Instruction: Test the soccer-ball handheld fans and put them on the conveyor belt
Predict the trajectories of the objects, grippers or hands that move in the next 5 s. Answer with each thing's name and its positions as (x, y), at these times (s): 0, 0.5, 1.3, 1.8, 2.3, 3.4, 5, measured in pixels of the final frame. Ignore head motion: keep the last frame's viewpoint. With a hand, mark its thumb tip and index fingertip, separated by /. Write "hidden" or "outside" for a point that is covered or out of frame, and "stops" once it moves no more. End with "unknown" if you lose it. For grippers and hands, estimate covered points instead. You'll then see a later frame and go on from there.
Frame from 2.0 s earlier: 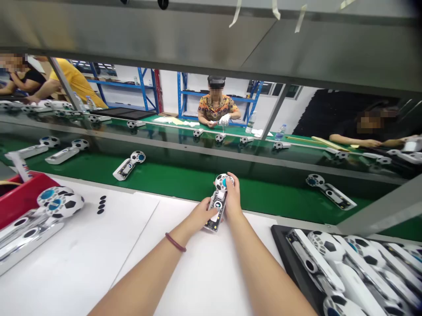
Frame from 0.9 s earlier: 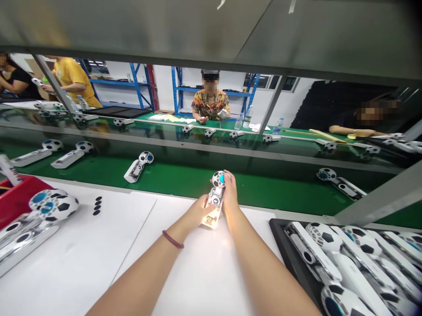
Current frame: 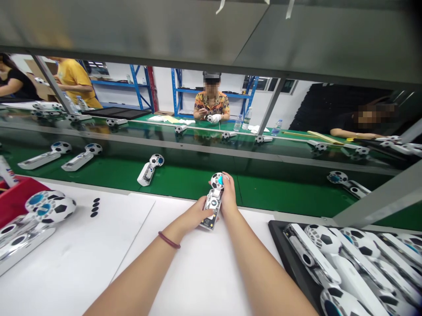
soccer-ball handheld fan: (213, 201) (214, 201) (212, 195) (235, 176) (255, 160) (316, 180) (316, 180)
soccer-ball handheld fan: (151, 169) (151, 169) (151, 169) (166, 173) (184, 172) (219, 190) (220, 193)
left hand: (219, 210)/(213, 202) (219, 211)/(214, 202) (214, 206)/(214, 192) (173, 180)/(171, 174) (174, 177)/(180, 180) (223, 200)/(220, 190) (224, 206)/(221, 192)
right hand: (224, 175)/(223, 173) (223, 175)/(223, 173) (208, 182)/(207, 184) unknown

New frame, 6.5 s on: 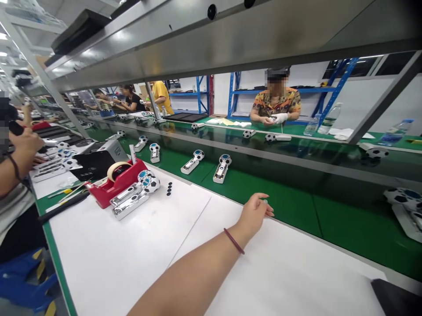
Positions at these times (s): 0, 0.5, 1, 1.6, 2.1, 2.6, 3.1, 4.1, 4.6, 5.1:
soccer-ball handheld fan: (222, 168) (222, 168) (238, 168) (240, 164) hidden hidden (306, 189) (269, 194) stops
soccer-ball handheld fan: (193, 162) (193, 162) (193, 162) (236, 159) hidden hidden (250, 179) (246, 189) stops
left hand: (268, 201)/(268, 198) (255, 195)/(260, 189) (234, 181)/(227, 172) (231, 173)/(226, 173) (343, 216)/(330, 171) (284, 179)/(249, 142) (243, 191)/(230, 169) (244, 200)/(240, 190) stops

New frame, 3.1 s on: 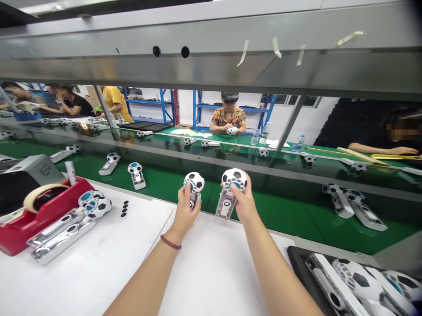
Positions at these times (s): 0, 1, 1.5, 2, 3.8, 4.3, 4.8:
soccer-ball handheld fan: (229, 193) (217, 199) (217, 201) (218, 201) (237, 183) (276, 180) (318, 176)
soccer-ball handheld fan: (193, 190) (197, 199) (198, 200) (199, 200) (183, 185) (211, 178) (234, 171)
left hand: (200, 200)/(189, 181) (202, 208)/(199, 199) (203, 209)/(201, 199) (203, 209)/(201, 200) (191, 190)/(189, 180) unknown
right hand: (230, 183)/(238, 172) (213, 207)/(217, 199) (213, 208)/(216, 199) (214, 208)/(217, 199) (230, 189)/(231, 178) unknown

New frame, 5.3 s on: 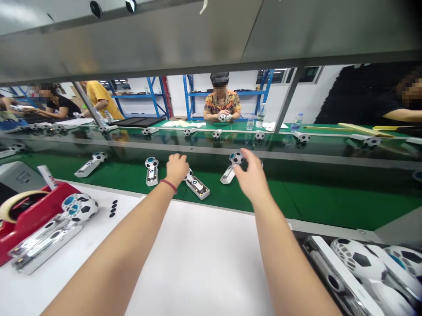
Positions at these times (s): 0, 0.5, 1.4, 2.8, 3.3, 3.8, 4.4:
soccer-ball handheld fan: (297, 173) (291, 190) stops
soccer-ball handheld fan: (196, 184) (196, 185) (217, 190) stops
soccer-ball handheld fan: (152, 170) (159, 171) (170, 198) (181, 193) stops
left hand: (187, 165)/(188, 161) (167, 175)/(162, 176) (178, 171)/(189, 174) (197, 202)/(196, 191) (196, 202)/(197, 191) (196, 202)/(196, 191) (199, 205)/(196, 190)
right hand: (237, 168)/(240, 151) (198, 186)/(206, 181) (231, 160)/(212, 174) (210, 201)/(215, 194) (210, 202)/(213, 194) (210, 201)/(214, 194) (209, 206)/(213, 193)

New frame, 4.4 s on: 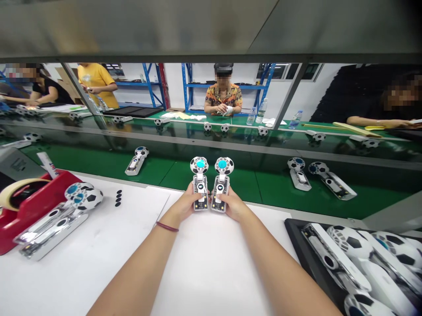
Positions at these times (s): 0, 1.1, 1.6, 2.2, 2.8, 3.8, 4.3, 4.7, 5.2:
soccer-ball handheld fan: (221, 183) (240, 163) (251, 165) (262, 166) (286, 170) stops
soccer-ball handheld fan: (200, 183) hidden (186, 153) (203, 157) (224, 159) (224, 159) (224, 159) hidden hidden
soccer-ball handheld fan: (136, 161) (136, 161) (136, 161) (136, 161) (175, 164) hidden hidden hidden hidden
left hand: (207, 194)/(203, 181) (180, 169)/(185, 155) unknown
right hand: (216, 195)/(219, 184) (239, 168)/(232, 160) unknown

